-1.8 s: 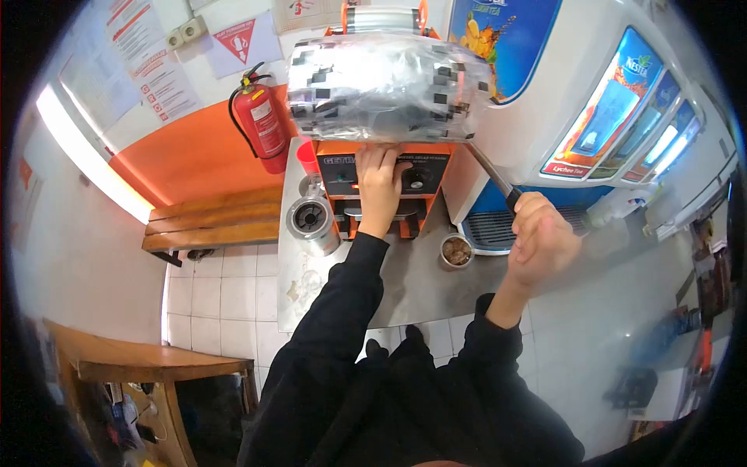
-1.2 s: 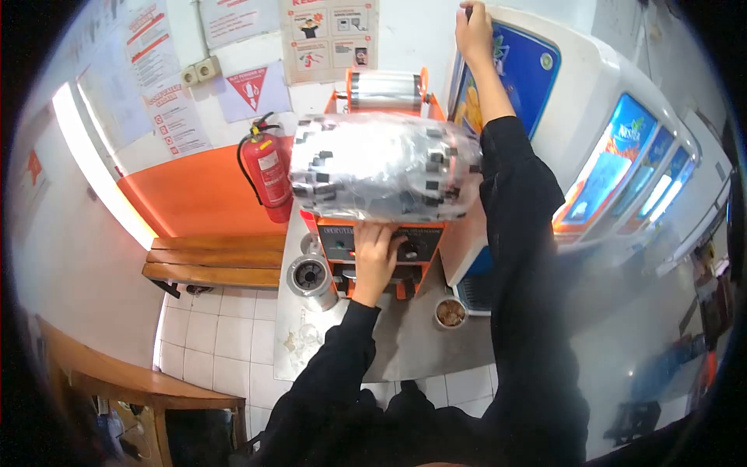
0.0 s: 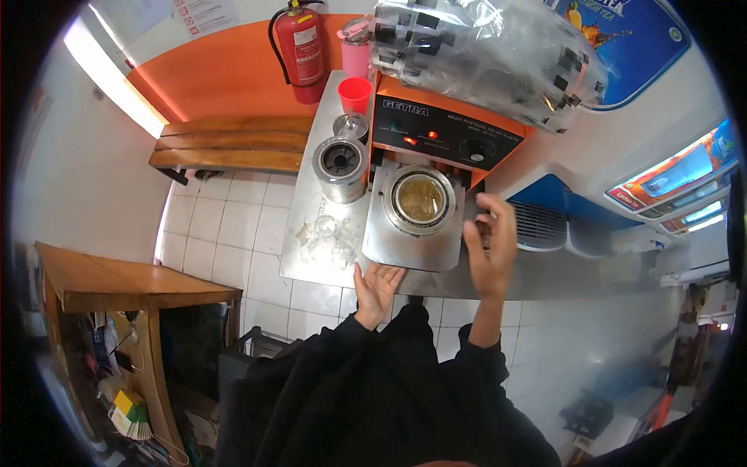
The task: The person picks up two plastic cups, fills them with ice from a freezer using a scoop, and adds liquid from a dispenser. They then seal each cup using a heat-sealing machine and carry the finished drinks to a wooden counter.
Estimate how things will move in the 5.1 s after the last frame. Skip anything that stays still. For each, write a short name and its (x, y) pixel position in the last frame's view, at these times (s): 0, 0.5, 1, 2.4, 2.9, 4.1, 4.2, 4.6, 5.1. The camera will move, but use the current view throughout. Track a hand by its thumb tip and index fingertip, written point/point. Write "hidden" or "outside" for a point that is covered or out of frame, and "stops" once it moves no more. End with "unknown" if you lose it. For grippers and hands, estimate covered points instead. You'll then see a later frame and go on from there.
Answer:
plastic cup of yellow drink: (419, 198) (417, 199) (534, 249) (526, 272) stops
plastic cup of brown iced tea: (482, 232) (482, 232) (482, 232) (479, 234) (516, 220) (420, 199) stops
roll of sealing film: (484, 58) (484, 58) (484, 58) (484, 58) (484, 58) (484, 58) (484, 58) (459, 35) (512, 52)
left hand: (356, 257)/(388, 247) (376, 199)/(399, 195) (368, 225)/(391, 220) (361, 255)/(391, 255) (371, 261)/(389, 253) (380, 265)/(387, 256) (379, 265)/(386, 256) (377, 263)/(385, 255) (386, 266)/(388, 250)
right hand: (472, 221)/(485, 196) (412, 217)/(433, 181) (533, 253)/(554, 238) (483, 251)/(482, 214) (507, 244)/(507, 178) (407, 224)/(407, 173) (413, 216)/(407, 177) (484, 73)/outside (532, 16)/outside

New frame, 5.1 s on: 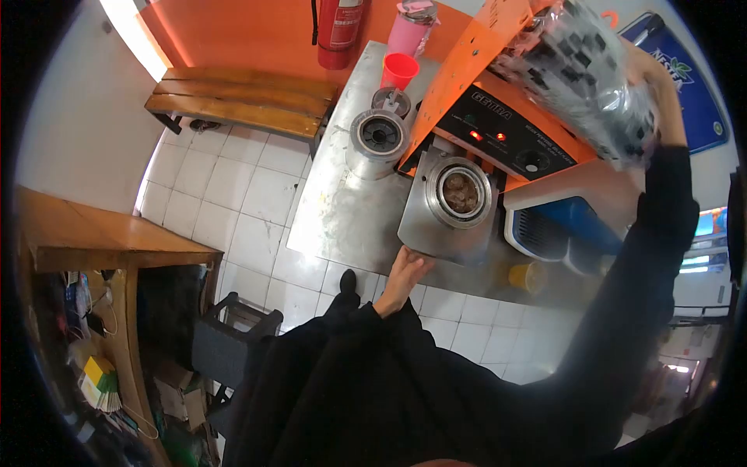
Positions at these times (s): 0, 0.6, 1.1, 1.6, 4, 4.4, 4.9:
sealer lever with black grip: (648, 30) (648, 30) (648, 30) hidden (659, 93) (671, 105) hidden
sliding metal cup tray: (449, 208) (449, 208) (451, 198) (455, 163) stops
left hand: (422, 255)/(422, 238) (429, 261)/(427, 243) (428, 241)/(431, 237) (452, 161)/(452, 163) (513, 169)/(533, 156) (550, 154)/(564, 137) (550, 153)/(567, 140)
right hand: (620, 68)/(597, 32) (608, 111)/(612, 25) (616, 80)/(604, 26) (611, 65)/(609, 36) unknown

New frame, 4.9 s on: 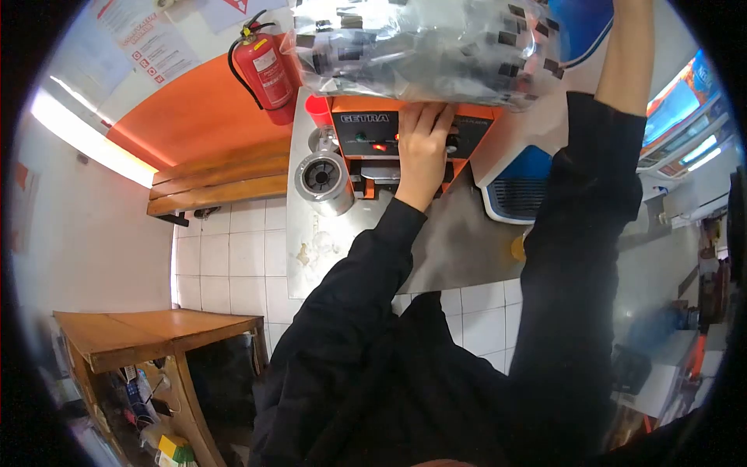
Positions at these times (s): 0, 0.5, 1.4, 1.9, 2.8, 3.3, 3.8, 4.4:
sealer lever with black grip: hidden hidden outside outside (574, 198) (608, 195) (593, 219) (633, 110)
sliding metal cup tray: (383, 173) (383, 173) (401, 170) (399, 171) (394, 176) stops

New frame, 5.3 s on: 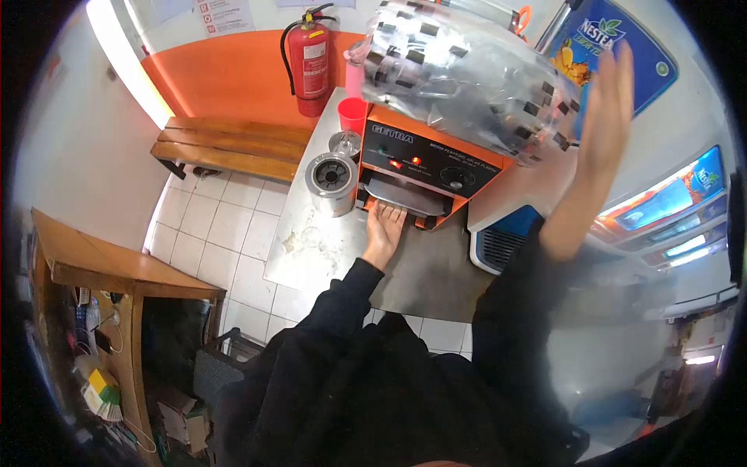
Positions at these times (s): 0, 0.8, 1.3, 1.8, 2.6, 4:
plastic cup of yellow drink: (505, 297) (505, 297) (505, 297) (505, 297) (505, 297) (446, 440)
plastic cup of brown iced tea: hidden (400, 217) (403, 221) (418, 220) (549, 345) outside
sliding metal cup tray: (403, 196) (393, 235) (390, 238) (390, 238) (408, 211) hidden
left hand: (373, 198)/(389, 191) (345, 270)/(373, 269) (361, 231)/(373, 229) (367, 220)/(378, 216) (369, 227)/(396, 225) (435, 444)/(441, 441)
right hand: (592, 53)/(606, 44) (428, 218)/(440, 208) (437, 214)/(453, 207) (394, 229)/(446, 205) (548, 373)/(554, 322) outside

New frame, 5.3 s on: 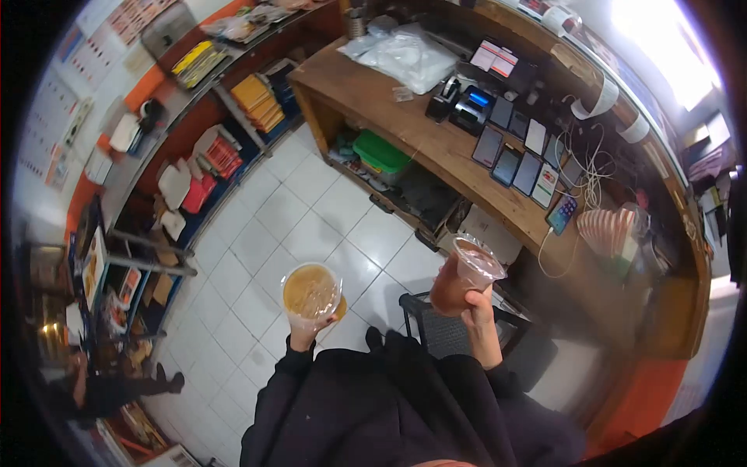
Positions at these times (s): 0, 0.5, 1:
plastic cup of yellow drink: (313, 294) (390, 117) (404, 80)
plastic cup of brown iced tea: (463, 277) (456, 130) (420, 55)
left hand: (337, 315)/(308, 279) (404, 126)/(386, 106) (408, 84)/(407, 69)
right hand: (467, 296)/(464, 254) (453, 128)/(458, 120) (416, 61)/(430, 49)

